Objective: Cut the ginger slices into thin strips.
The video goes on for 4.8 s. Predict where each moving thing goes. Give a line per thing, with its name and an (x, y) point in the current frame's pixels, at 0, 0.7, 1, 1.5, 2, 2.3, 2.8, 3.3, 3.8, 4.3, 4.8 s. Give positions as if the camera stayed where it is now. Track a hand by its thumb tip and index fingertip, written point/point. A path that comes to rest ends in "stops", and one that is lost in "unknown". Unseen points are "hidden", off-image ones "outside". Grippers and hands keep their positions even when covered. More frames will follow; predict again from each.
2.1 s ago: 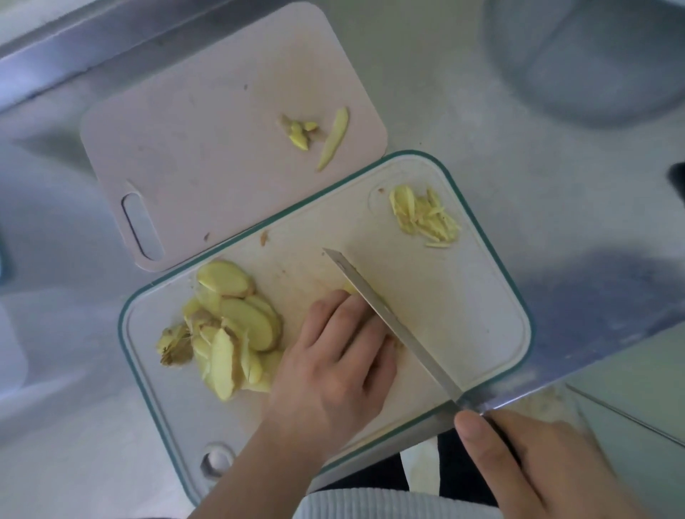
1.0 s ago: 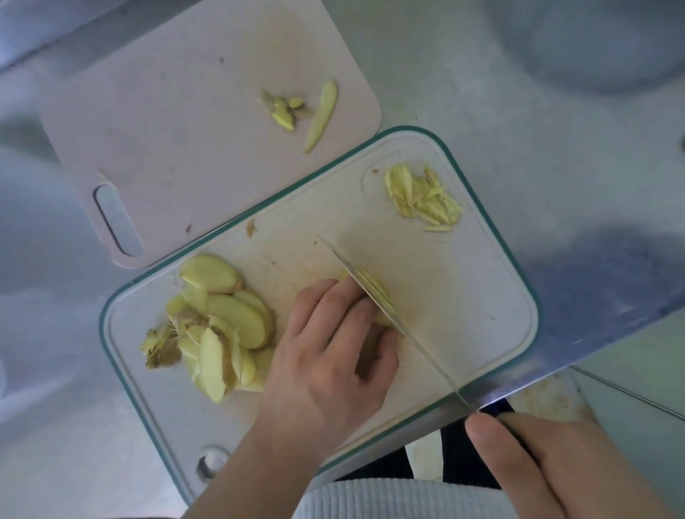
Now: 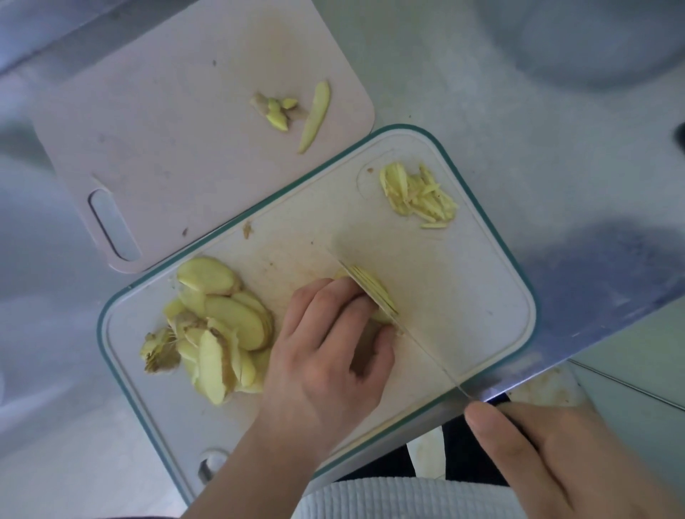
steel cleaver with black handle: (409, 336) (385, 315) (390, 320) (381, 310) (396, 326) (391, 326) (367, 300) (376, 317) (387, 325) (370, 307) (380, 321)
left hand: (370, 312)/(363, 296) (371, 310)/(362, 296) (370, 311)/(363, 298) (371, 311)/(367, 298) (321, 308)/(352, 298) (355, 311)/(363, 309) (361, 310)/(364, 307) (348, 308)/(359, 308) (352, 307)/(360, 309) (350, 305)/(360, 308) (338, 304)/(356, 307)
right hand: (461, 394)/(431, 405) (450, 381)/(460, 454) (508, 460)/(456, 430) (505, 434)/(477, 435) (505, 414)/(473, 434) (462, 407)/(485, 472) (459, 396)/(465, 419) (498, 441)/(473, 439) (525, 450)/(488, 444) (465, 410)/(453, 424) (510, 456)/(446, 430)

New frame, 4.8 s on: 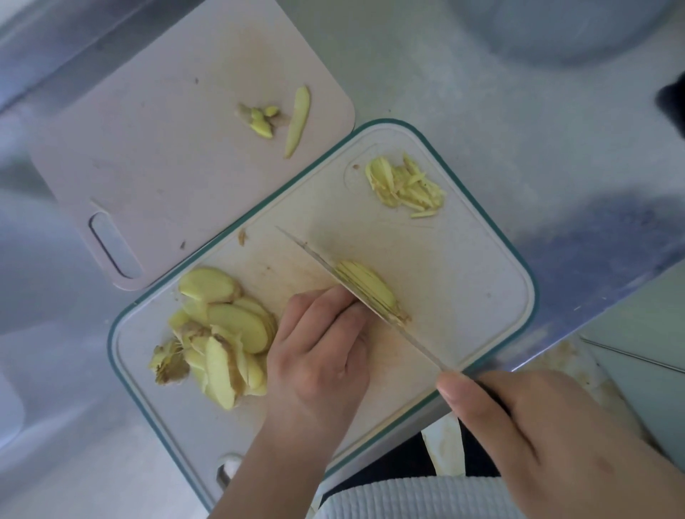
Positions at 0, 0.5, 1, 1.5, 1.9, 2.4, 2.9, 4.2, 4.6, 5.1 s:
steel cleaver with black handle: (375, 310) (381, 314) (382, 317) (379, 314) (373, 308) (371, 308) (376, 313) (380, 321) (370, 310) (353, 300)
right hand: (504, 422)/(452, 412) (524, 448)/(451, 411) (456, 366)/(518, 438) (494, 398)/(477, 419) (504, 421)/(474, 432) (474, 404)/(479, 434) (485, 420)/(455, 425) (477, 419)/(466, 432) (463, 413)/(462, 420) (437, 394)/(436, 419)

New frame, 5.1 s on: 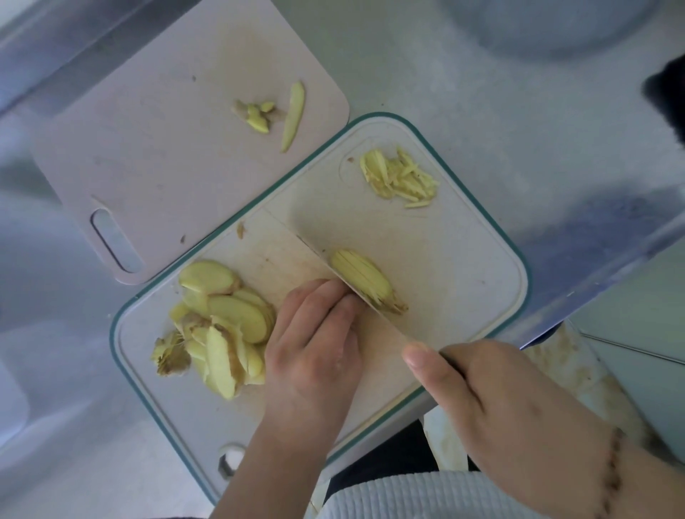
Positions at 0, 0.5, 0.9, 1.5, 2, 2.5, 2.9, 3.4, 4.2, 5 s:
steel cleaver with black handle: (349, 286) (369, 311) (367, 311) (358, 244) (451, 264) (411, 228) (440, 153) (437, 150) (510, 151) (400, 272)
stack of ginger slices: (365, 278) (363, 279) (364, 279) (361, 278) (361, 278) (374, 227) (393, 164) (378, 180) (363, 195) (363, 195)
left hand: (324, 293)/(344, 293) (335, 298)/(343, 298) (336, 296)/(344, 297) (351, 306)/(351, 305) (353, 306)/(348, 300) (385, 261)/(366, 244) (395, 179)/(388, 172) (382, 180)/(343, 162) (331, 226)/(305, 145) (271, 389)/(220, 316)
right hand: (430, 370)/(432, 400) (490, 414)/(455, 416) (472, 407)/(457, 409) (426, 327)/(503, 379) (497, 288)/(553, 360) (469, 257)/(540, 320) (518, 192)/(584, 256) (515, 195)/(591, 246) (592, 201)/(613, 276) (479, 341)/(546, 386)

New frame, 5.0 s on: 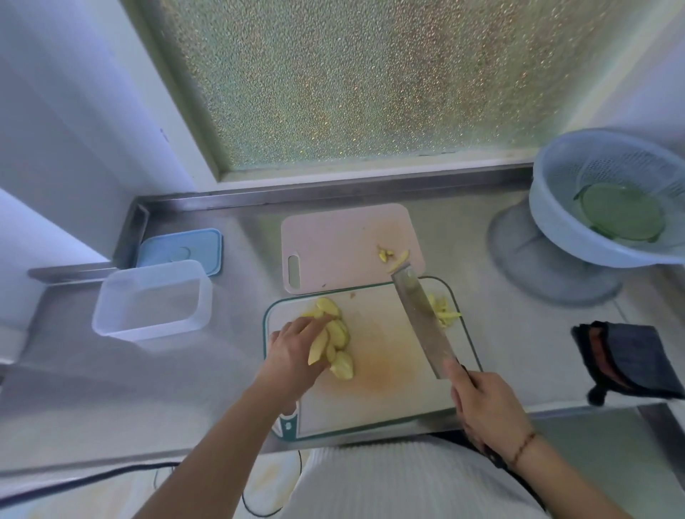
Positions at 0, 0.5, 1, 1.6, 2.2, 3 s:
steel cleaver with black handle: (426, 327) (423, 324) (436, 325) (447, 332) stops
stack of long ginger slices: (318, 347) (313, 353) (389, 366) (393, 362) (396, 375) (398, 374)
left hand: (326, 377)/(330, 324) (317, 358)/(320, 348) (372, 350)/(397, 336) (371, 330)/(380, 312) (379, 354)/(404, 344) (374, 347)/(381, 345)
right hand: (444, 357)/(465, 403) (442, 358)/(461, 403) (457, 357)/(476, 404) (463, 362)/(479, 408) stops

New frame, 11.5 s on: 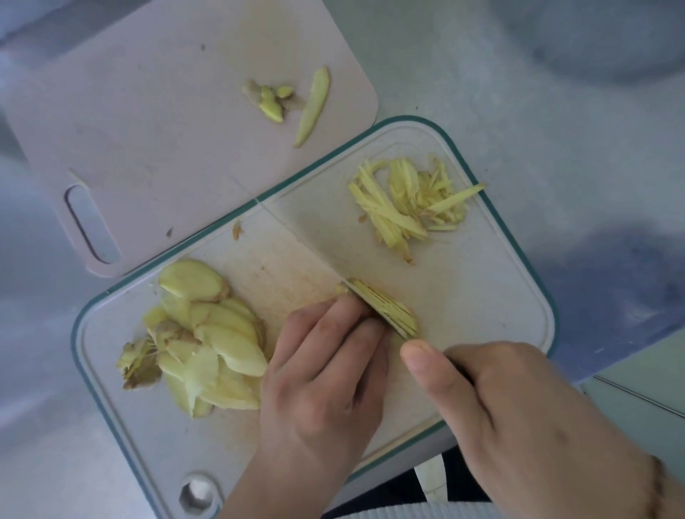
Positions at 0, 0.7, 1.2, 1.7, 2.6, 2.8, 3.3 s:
steel cleaver with black handle: (337, 273) (366, 306) hidden hidden (329, 274) (301, 257) (355, 304)
stack of long ginger slices: (381, 307) (385, 302) hidden hidden (386, 299) (382, 295) (404, 296)
right hand: (430, 389)/(415, 411) (434, 387)/(483, 428) unknown

